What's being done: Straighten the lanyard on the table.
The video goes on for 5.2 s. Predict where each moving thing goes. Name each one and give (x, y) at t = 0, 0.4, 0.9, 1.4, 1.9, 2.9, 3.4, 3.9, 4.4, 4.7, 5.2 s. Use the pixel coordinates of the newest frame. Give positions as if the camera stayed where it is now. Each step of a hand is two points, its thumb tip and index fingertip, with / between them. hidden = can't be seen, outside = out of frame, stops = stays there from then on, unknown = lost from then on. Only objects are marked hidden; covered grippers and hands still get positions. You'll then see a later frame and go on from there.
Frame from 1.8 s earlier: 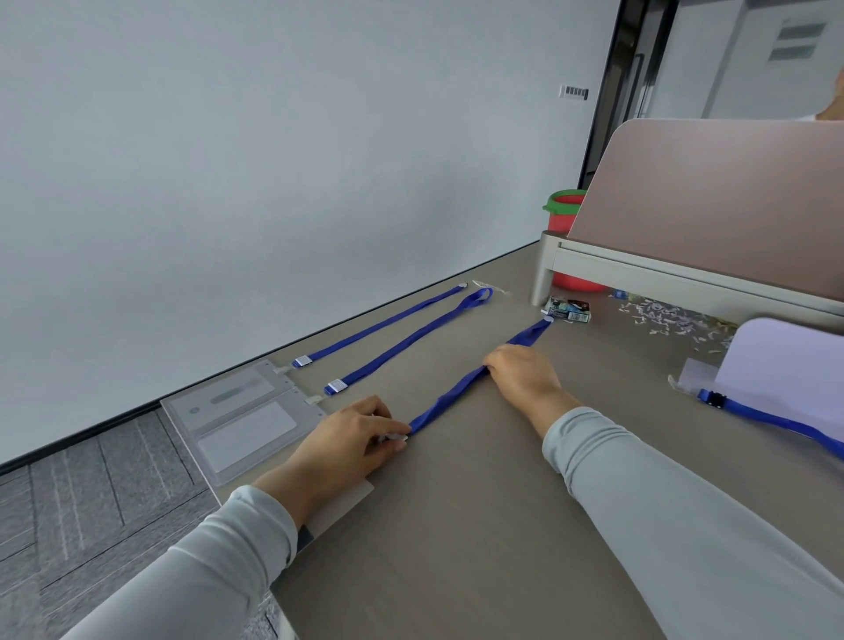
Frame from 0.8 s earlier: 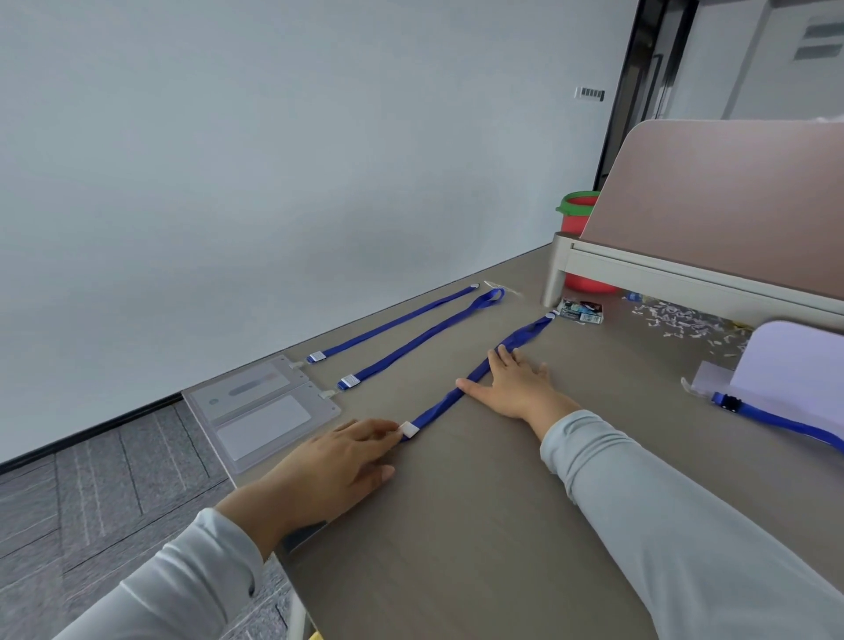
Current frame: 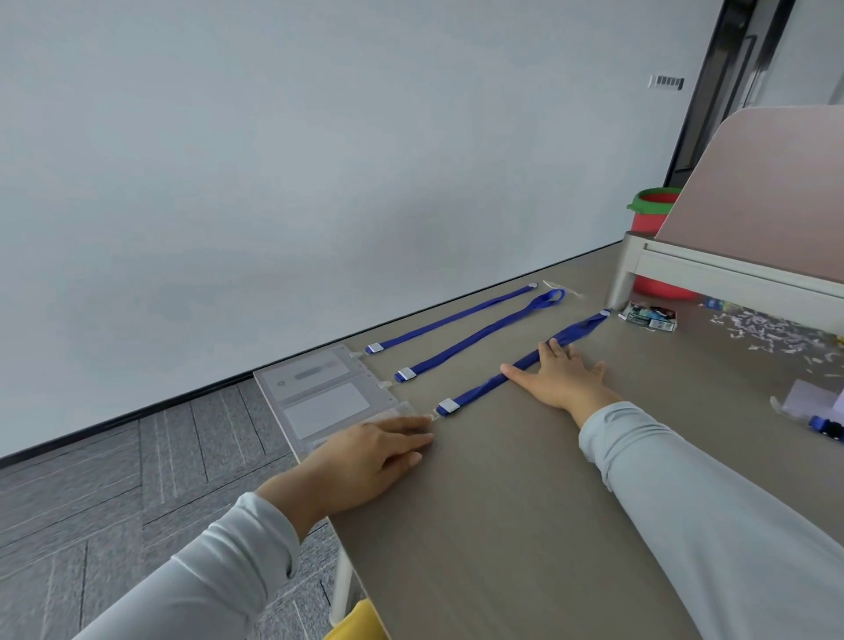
blue lanyard with white clasp and badge holder: (521, 366) (516, 367) (522, 368) (538, 333) (540, 317) (539, 313) (541, 311) (541, 312) (547, 310) (550, 312) (583, 294)
left hand: (429, 453)/(439, 434) (415, 446)/(437, 430) (416, 437)/(436, 428) (513, 368)/(523, 362) (526, 360)/(535, 355) (522, 362)/(539, 354) (522, 362)/(539, 353) (524, 361)/(538, 352) (554, 328)/(545, 337) (554, 335)/(553, 329) (555, 332)/(555, 338)
right hand: (502, 367)/(542, 342) (503, 367)/(542, 341) (502, 367)/(539, 342) (553, 343)/(568, 332) (582, 331)/(564, 325) (569, 325)/(556, 327) (564, 321)/(563, 315) (583, 332)/(566, 331) (570, 340)/(567, 331) stops

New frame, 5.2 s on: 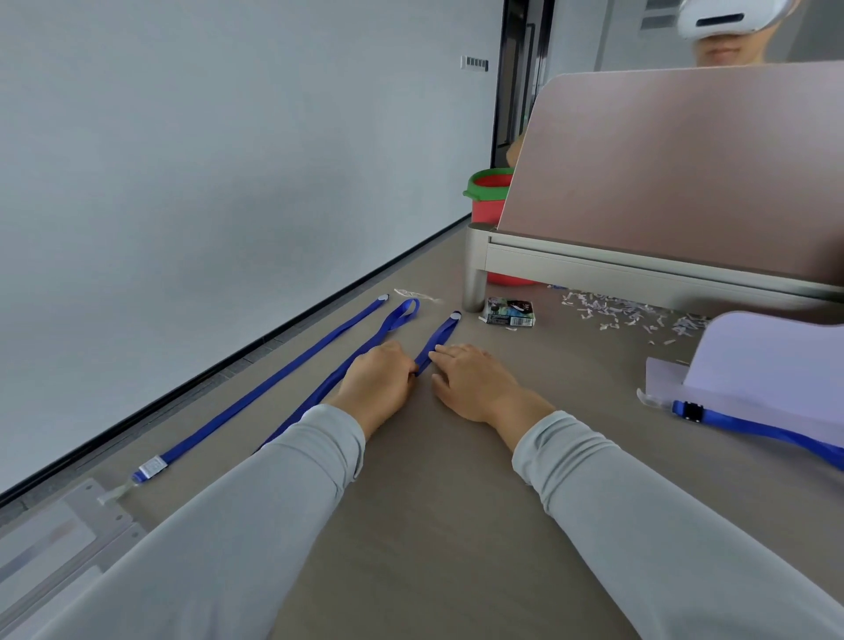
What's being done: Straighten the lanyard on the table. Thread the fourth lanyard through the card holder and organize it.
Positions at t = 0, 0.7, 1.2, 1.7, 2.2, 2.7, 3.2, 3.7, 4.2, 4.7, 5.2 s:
left hand: (414, 364)/(416, 367) (639, 432)/(630, 430) outside unknown
right hand: (433, 373)/(430, 348) (775, 448)/(785, 471) outside unknown

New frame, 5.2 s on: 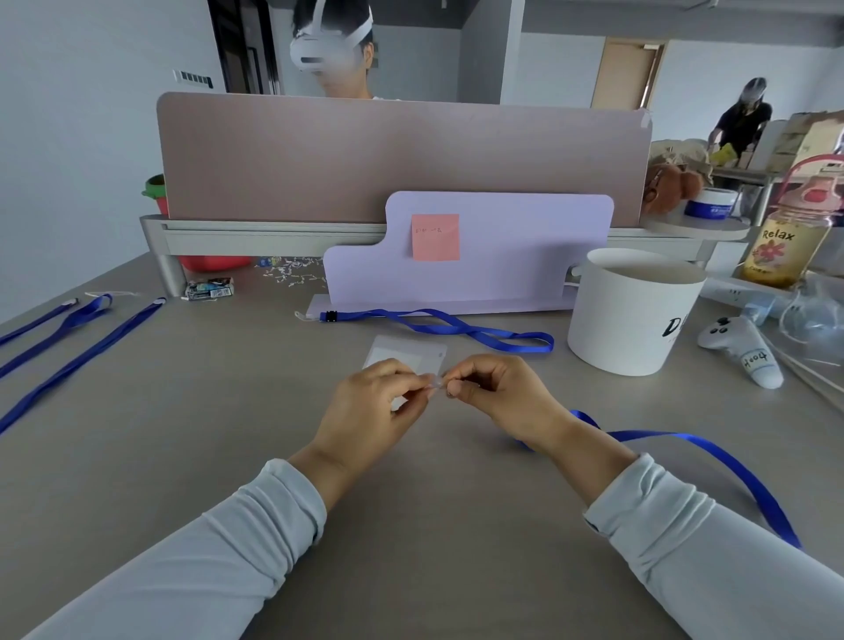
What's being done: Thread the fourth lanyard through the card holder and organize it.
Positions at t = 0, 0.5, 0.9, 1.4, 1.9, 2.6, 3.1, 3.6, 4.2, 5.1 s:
clear card holder with white card: (404, 362) (399, 360) (403, 358) (400, 357) (394, 361) (404, 370) (466, 361) (502, 369) (312, 344) (244, 325)
blue lanyard with silver clasp: (646, 434) (643, 434) (643, 435) (644, 438) (638, 439) (633, 438) (572, 430) (641, 461) (622, 431) (622, 431)
left hand: (432, 388)/(438, 379) (432, 390)/(435, 391) (422, 388)/(431, 390) (424, 375)/(435, 381) (425, 379)/(419, 391) (422, 377)/(393, 362) (470, 340)/(451, 345) (505, 356)/(488, 351) (332, 331)/(322, 325) (243, 321)/(233, 321)
right hand: (445, 386)/(436, 385) (443, 391)/(428, 390) (444, 389)/(429, 390) (443, 384)/(431, 384) (441, 385)/(431, 387) (453, 369)/(449, 378) (572, 327)/(568, 332) (666, 404)/(669, 397) (422, 362)/(423, 364) (318, 328)/(325, 323)

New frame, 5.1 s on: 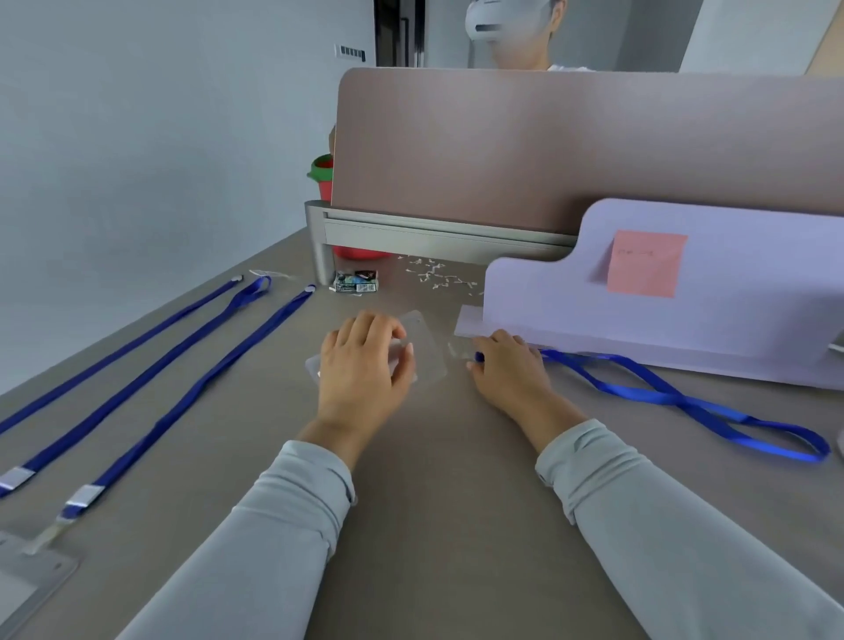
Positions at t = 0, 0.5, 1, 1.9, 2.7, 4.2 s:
clear card holder with white card: (402, 351) (422, 365) (521, 428) (557, 459) (551, 453) (568, 460)
blue lanyard with black buckle: (666, 396) (732, 427) outside outside outside outside
left hand: (402, 347)/(392, 346) (449, 368)/(426, 358) (559, 454)/(536, 413) (586, 464)/(569, 435) (609, 472)/(558, 433) (631, 476)/(603, 453)
right hand: (472, 356)/(477, 348) (514, 384)/(517, 392) (609, 431)/(595, 431) (625, 453)/(615, 461) (594, 481)/(607, 470) (607, 461)/(614, 473)

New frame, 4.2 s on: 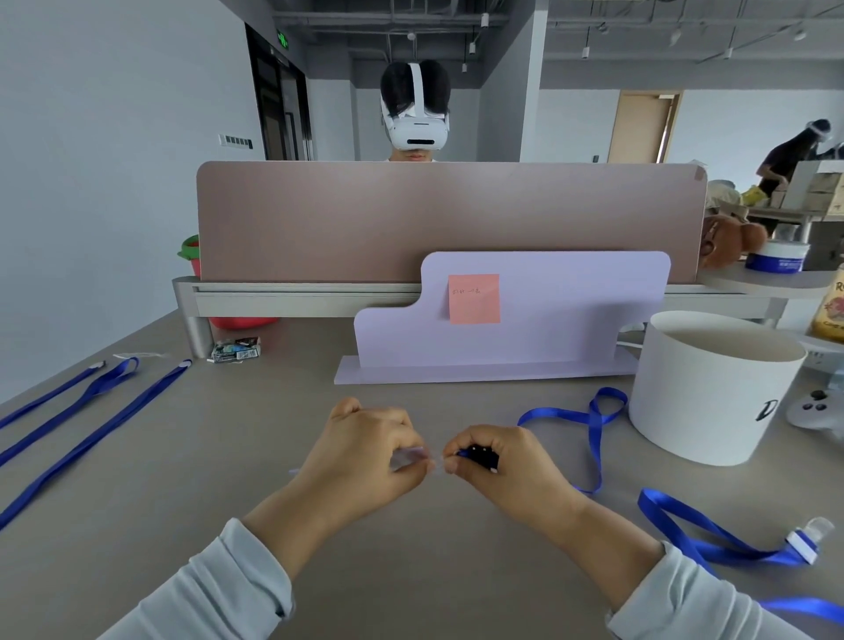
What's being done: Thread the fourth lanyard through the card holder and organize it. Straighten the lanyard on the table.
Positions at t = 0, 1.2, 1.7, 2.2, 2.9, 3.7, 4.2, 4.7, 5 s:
clear card holder with white card: (402, 462) (406, 461) (409, 460) (434, 494) (560, 511) (571, 421) (547, 417) (547, 432) (451, 501)
blue lanyard with silver clasp: (719, 548) (719, 548) (719, 548) (719, 548) (753, 582) (821, 386) (739, 281) hidden hidden
blue lanyard with black buckle: (591, 420) (587, 424) (591, 423) (574, 444) (662, 460) (635, 383) (605, 383) (615, 386) (543, 388)
left hand: (439, 459)/(438, 452) (438, 457)/(434, 464) (447, 452)/(438, 453) (487, 446)/(488, 448) (618, 435)/(623, 461) (607, 340)/(607, 358) (576, 334)/(577, 343) (573, 352)/(584, 357) (494, 392)/(523, 383)
right hand: (441, 458)/(440, 464) (450, 459)/(444, 465) (452, 454)/(450, 461) (574, 429)/(574, 416) (766, 616)/(753, 529) (792, 355)/(784, 344) (736, 270)/(740, 257) (664, 317)/(658, 315) (514, 426)/(521, 403)

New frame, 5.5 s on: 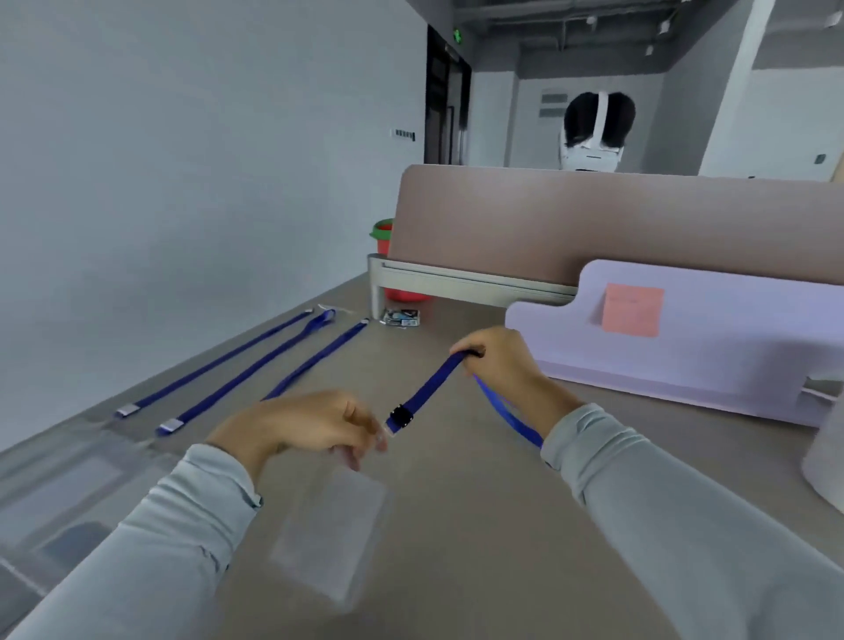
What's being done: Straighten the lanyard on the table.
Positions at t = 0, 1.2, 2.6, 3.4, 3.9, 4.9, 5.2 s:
clear card holder with white card: (332, 528) (219, 568) (229, 560) stops
blue lanyard with black buckle: (459, 359) (341, 379) (350, 357) (339, 386) (333, 399) (336, 408) (336, 408)
left hand: (373, 444)/(388, 453) (262, 507)/(280, 477) (348, 349)/(356, 368) (340, 372)/(354, 393) (342, 385)/(337, 376) (338, 391)/(346, 376) (339, 391)/(347, 376)
right hand: (473, 358)/(451, 356) (368, 337)/(343, 326) (381, 349)/(378, 346) (409, 326)/(391, 324) (369, 348)/(366, 336) (368, 344)/(380, 336) (367, 344)/(376, 355)

